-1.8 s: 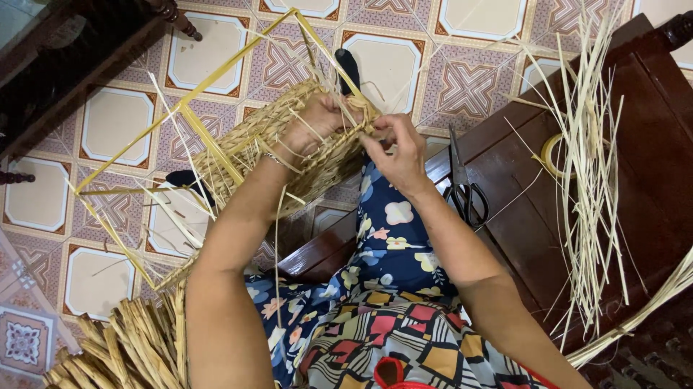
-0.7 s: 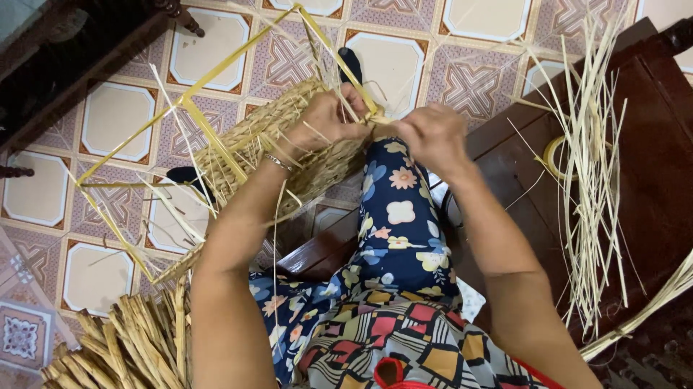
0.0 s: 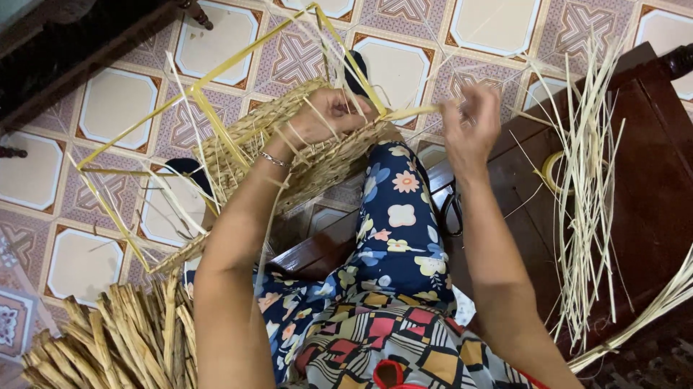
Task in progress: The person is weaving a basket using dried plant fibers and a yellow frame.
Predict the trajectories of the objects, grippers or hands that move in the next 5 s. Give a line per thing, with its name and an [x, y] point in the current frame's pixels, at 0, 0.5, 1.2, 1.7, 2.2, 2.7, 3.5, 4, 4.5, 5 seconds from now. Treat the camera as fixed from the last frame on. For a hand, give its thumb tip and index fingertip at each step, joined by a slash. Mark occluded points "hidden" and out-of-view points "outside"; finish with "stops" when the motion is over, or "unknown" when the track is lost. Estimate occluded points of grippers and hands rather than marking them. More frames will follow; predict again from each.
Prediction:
partly woven basket with yellow frame: [298, 175] [279, 188] stops
black scissors: [453, 205] [461, 185] [503, 131] [245, 11] [201, 6] [240, 14] [250, 5] outside outside [496, 127]
thin white strip piece: hidden hidden outside outside outside outside hidden hidden hidden [492, 141]
left hand: [367, 122]/[369, 112] [333, 58]/[325, 48] outside/[249, 8] outside/[242, 0] outside outside outside unknown
right hand: [447, 98]/[460, 93] [458, 217]/[471, 200] [511, 168]/[516, 140] [338, 50]/[355, 5] [292, 54]/[320, 15] [309, 52]/[356, 35] [307, 45]/[345, 21] unknown

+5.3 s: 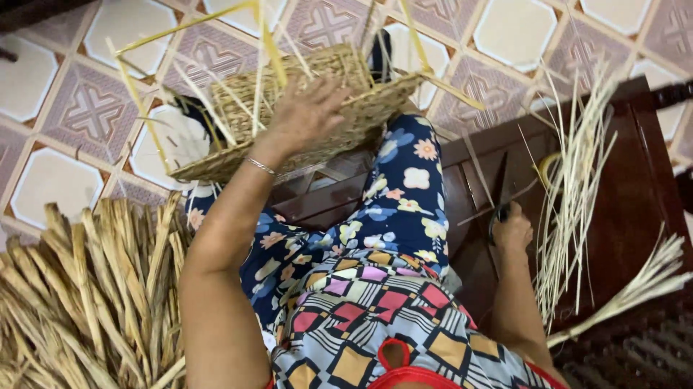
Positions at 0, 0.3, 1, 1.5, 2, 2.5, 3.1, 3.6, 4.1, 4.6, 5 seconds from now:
partly woven basket with yellow frame: [309, 135] [333, 135] [306, 153] [250, 170] [191, 187] [214, 172] [186, 200] [266, 157] [230, 169] [276, 139] [308, 137]
left hand: [349, 124]/[354, 88] [340, 123]/[348, 95] [365, 134]/[373, 94] [347, 148]/[366, 126] [199, 163]/[177, 152] [194, 144]/[161, 120] [245, 183]/[253, 180] [216, 138]/[223, 137] [220, 138]/[223, 142] [245, 130]/[239, 128] [199, 164]/[201, 163]
right hand: [497, 218]/[513, 205] [489, 219]/[513, 205] [432, 73]/[430, 75] [428, 70]/[443, 58] [289, 148]/[269, 131] [284, 141]/[268, 127] [295, 129]/[293, 119] [297, 143]/[298, 133] [285, 138]/[286, 128] [289, 143]/[283, 125] [425, 100]/[428, 94]

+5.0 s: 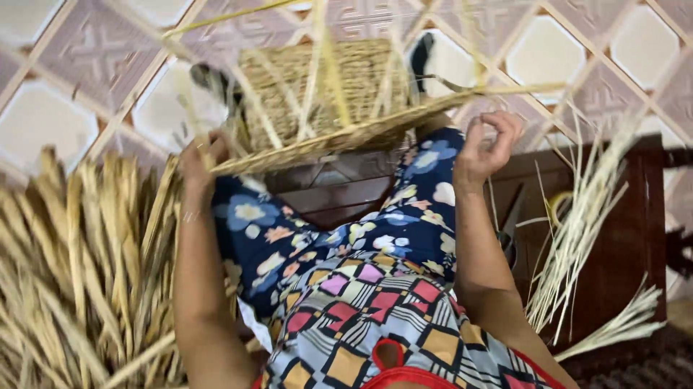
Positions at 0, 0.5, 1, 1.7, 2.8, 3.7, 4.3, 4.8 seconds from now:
partly woven basket with yellow frame: [346, 135] [355, 144] [352, 146] [361, 138] [353, 125] [362, 133] [374, 143] [371, 142]
dried tan fiber strand: hidden hidden hidden hidden [189, 171] [252, 137] [269, 138] [254, 143]
left hand: [224, 139]/[224, 139] [208, 158]/[221, 149] [220, 160]/[233, 163] [244, 137]/[248, 130] [189, 185]/[171, 185] [232, 134]/[233, 125] [255, 132]/[250, 129] [225, 137]/[232, 138]
right hand: [472, 123]/[477, 118] [490, 89]/[494, 77] [478, 100]/[474, 102] [467, 102]/[476, 93] [457, 108]/[463, 92] [375, 136]/[369, 121] [282, 148]/[288, 146] [269, 153]/[263, 138]

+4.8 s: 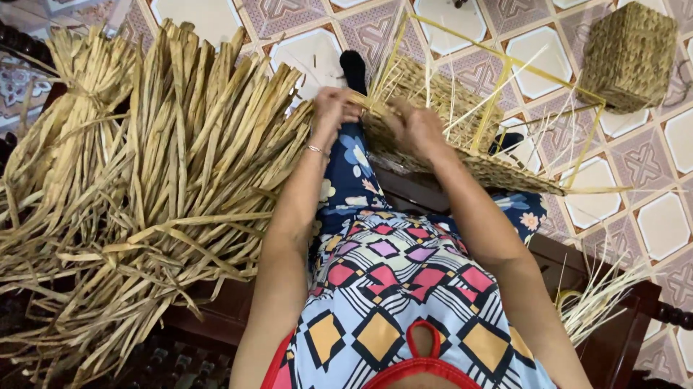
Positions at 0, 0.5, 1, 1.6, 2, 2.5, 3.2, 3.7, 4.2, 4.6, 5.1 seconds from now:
dried tan fiber strand: [370, 106] [336, 95] [337, 102] [372, 112] [414, 112] [402, 146] [404, 131] [401, 127] [401, 136] [396, 136] [404, 144]
left hand: [344, 88]/[345, 92] [270, 82]/[281, 82] [342, 95]/[355, 101] [372, 109]/[373, 100] [385, 117]/[385, 107] [389, 122]/[384, 115] [388, 110]/[389, 90] [387, 139]/[397, 123] [386, 118]/[395, 110] [389, 118]/[383, 118] [389, 111]/[400, 95]
right hand: [388, 119]/[389, 105] [398, 121]/[399, 118] [388, 117]/[391, 113] [392, 111]/[392, 105] [384, 127]/[381, 122] [418, 121]/[439, 128] [411, 160]/[421, 140] [419, 120]/[424, 119] [442, 136]/[445, 145] [411, 130]/[429, 135] [417, 164]/[420, 161]

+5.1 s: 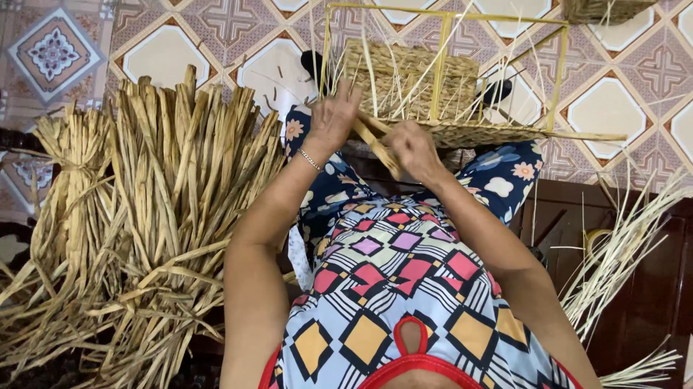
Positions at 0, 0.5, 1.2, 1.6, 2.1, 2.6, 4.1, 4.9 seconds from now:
partly woven basket with yellow frame: [435, 132] [442, 130] [437, 128] [434, 137] [436, 128] [435, 130] [436, 129] [420, 128]
dried tan fiber strand: [370, 132] [369, 112] [369, 117] [374, 128] [388, 116] [388, 135] [397, 133] [382, 132]
left hand: [348, 104]/[352, 86] [358, 134]/[368, 109] [359, 114]/[356, 111] [364, 108]/[356, 81] [362, 112]/[372, 106] [379, 134]/[365, 123] [383, 101]/[382, 85] [216, 137]/[216, 136]
right hand: [387, 148]/[390, 143] [393, 107]/[393, 101] [376, 113]/[394, 111] [381, 138]/[389, 127] [406, 122]/[417, 122] [388, 95]/[391, 90] [398, 116]/[416, 120] [398, 121]/[412, 117]

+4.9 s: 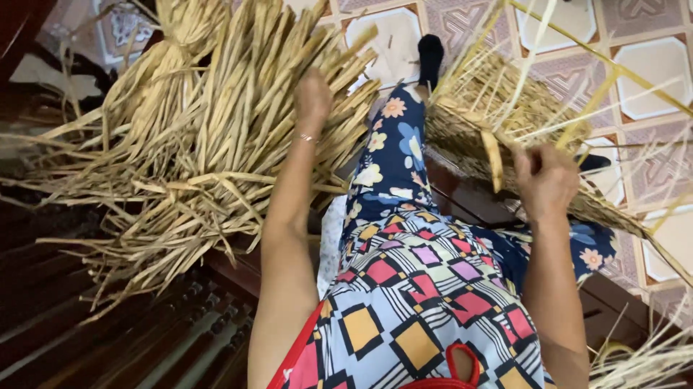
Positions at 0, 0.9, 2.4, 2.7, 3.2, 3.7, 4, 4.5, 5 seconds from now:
partly woven basket with yellow frame: [536, 168] [557, 183] [554, 174] [564, 173] [551, 180] [560, 186] [564, 186] [560, 184] [550, 184]
dried tan fiber strand: [493, 153] [504, 169] [499, 157] [509, 158] [527, 132] hidden hidden hidden hidden
long dried tan fiber strand: [336, 63] [602, 193] [570, 231] [590, 233] [527, 180] [519, 174] [526, 213] [520, 206] [519, 186]
left hand: [320, 81]/[320, 81] [502, 138]/[509, 128] [504, 121]/[503, 113] [501, 122]/[521, 105] [512, 140]/[511, 132] [515, 145]/[520, 131] [516, 157]/[529, 144] [514, 161]/[517, 158] [510, 137]/[507, 130]
right hand: [517, 150]/[533, 153] outside [512, 152]/[517, 150] [503, 184]/[532, 161] [553, 151]/[558, 147] [531, 153]/[531, 154] [540, 154]/[550, 142] [526, 153]/[547, 162] [530, 163]/[544, 172]

